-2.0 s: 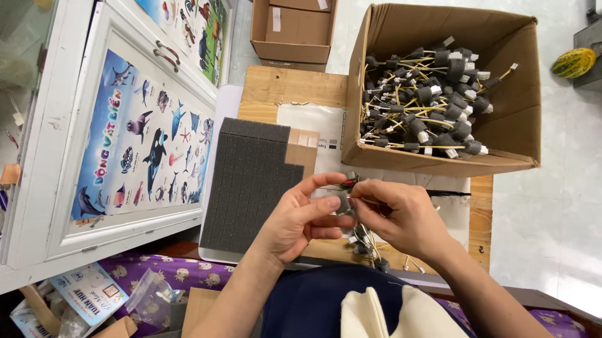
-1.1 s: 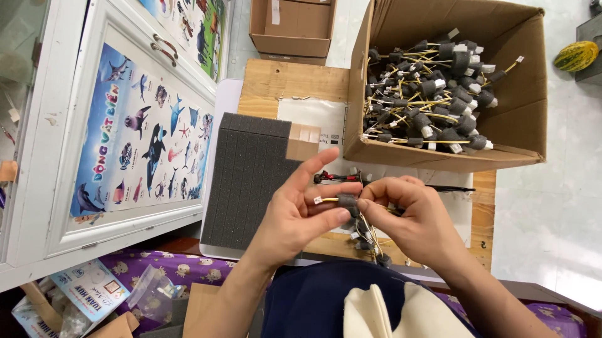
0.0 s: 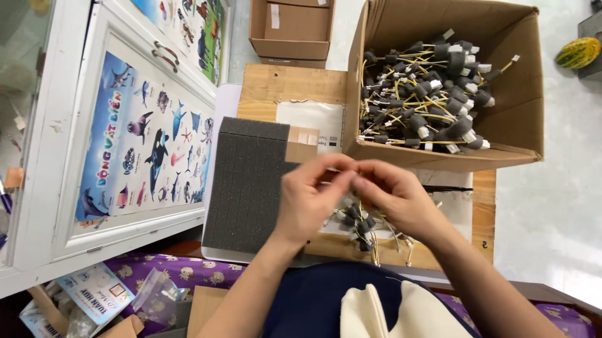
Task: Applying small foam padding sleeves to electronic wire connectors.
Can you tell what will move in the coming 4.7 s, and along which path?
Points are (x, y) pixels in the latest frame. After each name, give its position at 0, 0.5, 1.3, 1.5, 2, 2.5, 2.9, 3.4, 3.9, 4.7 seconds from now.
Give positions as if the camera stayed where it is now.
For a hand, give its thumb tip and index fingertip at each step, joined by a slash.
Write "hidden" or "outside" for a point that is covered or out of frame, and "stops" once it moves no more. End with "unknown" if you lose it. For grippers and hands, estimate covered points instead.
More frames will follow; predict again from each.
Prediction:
yellow wire harness with white connectors: (355, 178) (335, 184) (342, 184) (340, 186) (343, 183) (340, 180) (344, 180) (340, 195) (340, 196) (443, 159)
small gray foam strip: hidden hidden (270, 125) (305, 191) (334, 189) (331, 184) (334, 182) (331, 195) (334, 197) hidden
left hand: (351, 175)/(353, 163) (285, 147)/(283, 139) (282, 145)/(264, 129) (299, 200)/(297, 200) (328, 196)/(329, 196) (321, 184)/(332, 194) (299, 172)/(345, 195) (338, 200)/(330, 162) (333, 212)/(317, 148) (362, 213)/(356, 209)
right hand: (359, 183)/(348, 172) (340, 189)/(336, 182) (346, 191)/(342, 180) (344, 190)/(343, 181) (349, 187)/(347, 178) (347, 184)/(349, 182) (354, 182)/(352, 181) (350, 195)/(350, 198) (348, 194)/(349, 199) (449, 117)/(448, 123)

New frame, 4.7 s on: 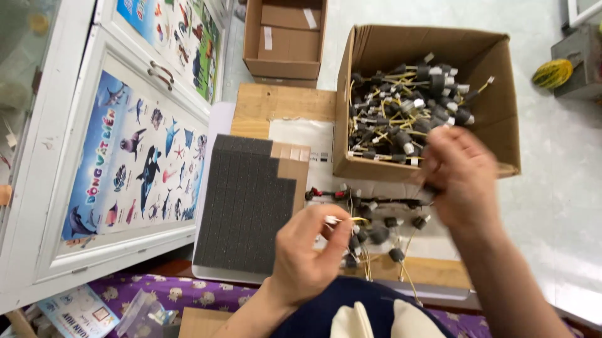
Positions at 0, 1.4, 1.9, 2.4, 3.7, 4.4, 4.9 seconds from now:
yellow wire harness with white connectors: (357, 222) (330, 196) (332, 197) (336, 196) (340, 211) (340, 217) (429, 127)
small gray foam strip: hidden hidden (260, 146) (329, 207) (331, 212) (336, 217) hidden
left hand: (355, 226)/(349, 222) (266, 156)/(273, 138) (271, 160)/(256, 149) (323, 216)/(324, 215) (334, 219)/(334, 194) (341, 225)/(330, 177) (364, 217)/(354, 220)
right hand: (435, 135)/(434, 140) (334, 201)/(330, 193) (338, 203)/(336, 194) (340, 201)/(339, 194) (349, 218)/(348, 210) (351, 213)/(350, 221) (418, 130)/(424, 106)

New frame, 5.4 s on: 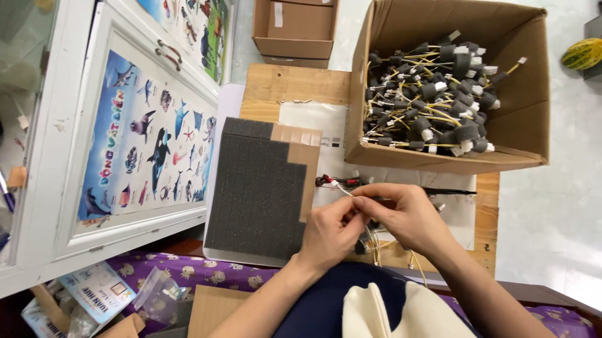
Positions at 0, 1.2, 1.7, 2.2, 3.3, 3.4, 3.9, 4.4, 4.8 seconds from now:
yellow wire harness with white connectors: (352, 195) (337, 183) (342, 184) (343, 185) (344, 194) (343, 195) (347, 201) (349, 204) (413, 122)
small gray foam strip: hidden (262, 128) (253, 141) (328, 198) (332, 182) (334, 189) (338, 198) (345, 205) hidden
left hand: (365, 209)/(362, 209) (262, 134)/(254, 128) (247, 149)/(253, 142) (323, 203)/(308, 175) (285, 166)/(345, 184) (304, 173)/(346, 185) (324, 186)/(335, 171) (347, 215)/(330, 155) (342, 200)/(339, 177)
right hand: (364, 200)/(359, 195) (339, 189)/(342, 181) (344, 189)/(344, 181) (347, 189)/(347, 183) (356, 194)/(355, 188) (356, 197)/(353, 190) (358, 205)/(356, 197) (358, 198)/(361, 206) (421, 123)/(419, 115)

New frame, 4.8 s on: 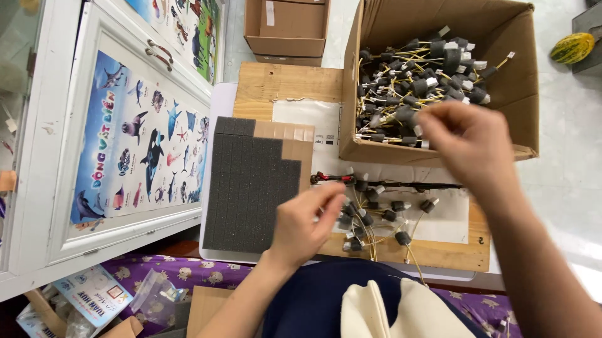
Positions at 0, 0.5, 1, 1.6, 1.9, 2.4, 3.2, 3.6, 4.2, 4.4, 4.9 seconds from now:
yellow wire harness with white connectors: hidden hidden (365, 190) (334, 185) (336, 182) (342, 182) (341, 182) (339, 180) (352, 191) (353, 190) (354, 197)
small gray foam strip: hidden hidden hidden hidden (276, 151) (290, 175) (334, 190) (333, 186) (341, 188) stops
left hand: (344, 200)/(340, 177) (384, 230)/(376, 230) (366, 211)/(361, 197) (285, 166)/(285, 152) (279, 162)/(277, 149) (285, 182)/(277, 175) (330, 189)/(330, 191) (306, 186)/(341, 202) (343, 197)/(333, 160) (344, 203)/(347, 186) (308, 167)/(335, 154)
right hand: (422, 122)/(420, 114) (407, 192)/(397, 192) (370, 188)/(361, 184) (339, 189)/(333, 182) (344, 191)/(334, 172) (349, 189)/(344, 180) (348, 188)/(343, 177) (350, 184)/(351, 179) (358, 194)/(359, 189) (364, 194)/(362, 185) (363, 207)/(359, 196)

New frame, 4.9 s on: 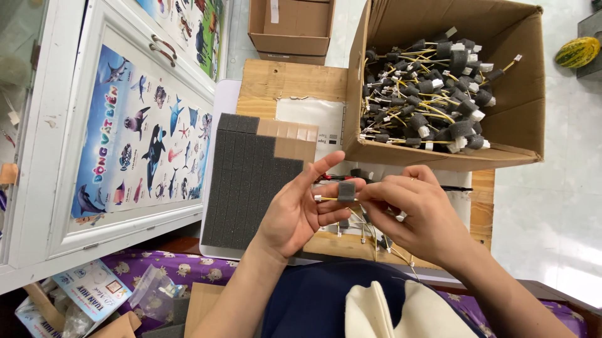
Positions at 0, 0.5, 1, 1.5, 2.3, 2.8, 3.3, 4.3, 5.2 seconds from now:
yellow wire harness with white connectors: (357, 199) (369, 208) (446, 115) (438, 132) stops
yellow wire harness with white connectors: hidden hidden hidden (381, 202) (333, 180) (332, 183) (333, 182) (342, 180) (344, 196)
small gray foam strip: (346, 192) (356, 207) hidden hidden hidden hidden hidden hidden hidden
small gray foam strip: hidden hidden hidden hidden hidden hidden (247, 129) (333, 188) (333, 204)
left hand: (312, 168)/(339, 155) (359, 218)/(350, 158) (355, 221)/(346, 217) (363, 208)/(362, 204) (348, 213)/(355, 210) (248, 132)/(253, 110) (251, 138)/(249, 124) (329, 198)/(331, 198) (307, 181)/(340, 188)
right hand: (367, 209)/(363, 198) (374, 203)/(373, 215) (434, 128)/(439, 109) (415, 196)/(401, 194) (342, 180)/(341, 174) (337, 192)/(334, 184) (339, 190)/(338, 183) (348, 187)/(345, 177) (351, 202)/(348, 193)

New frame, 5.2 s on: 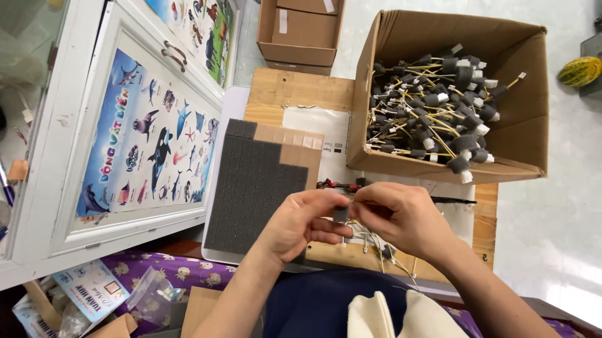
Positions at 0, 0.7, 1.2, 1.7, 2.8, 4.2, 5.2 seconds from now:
yellow wire harness with white connectors: (352, 206) (357, 209) (452, 126) (464, 120) stops
yellow wire harness with white connectors: hidden hidden (357, 220) (351, 217) (348, 217) (341, 216) (350, 167)
left hand: (316, 191)/(347, 198) (343, 220)/(333, 163) (354, 229)/(336, 231) (346, 222)/(344, 218) (332, 218)/(335, 218) (358, 245)/(350, 243) (323, 182)/(324, 178)
right hand: (359, 212)/(356, 203) (366, 209)/(369, 208) (431, 136)/(431, 126) (359, 219)/(357, 212) (370, 202)/(370, 196) (357, 218)/(354, 187) (352, 171)/(354, 179)

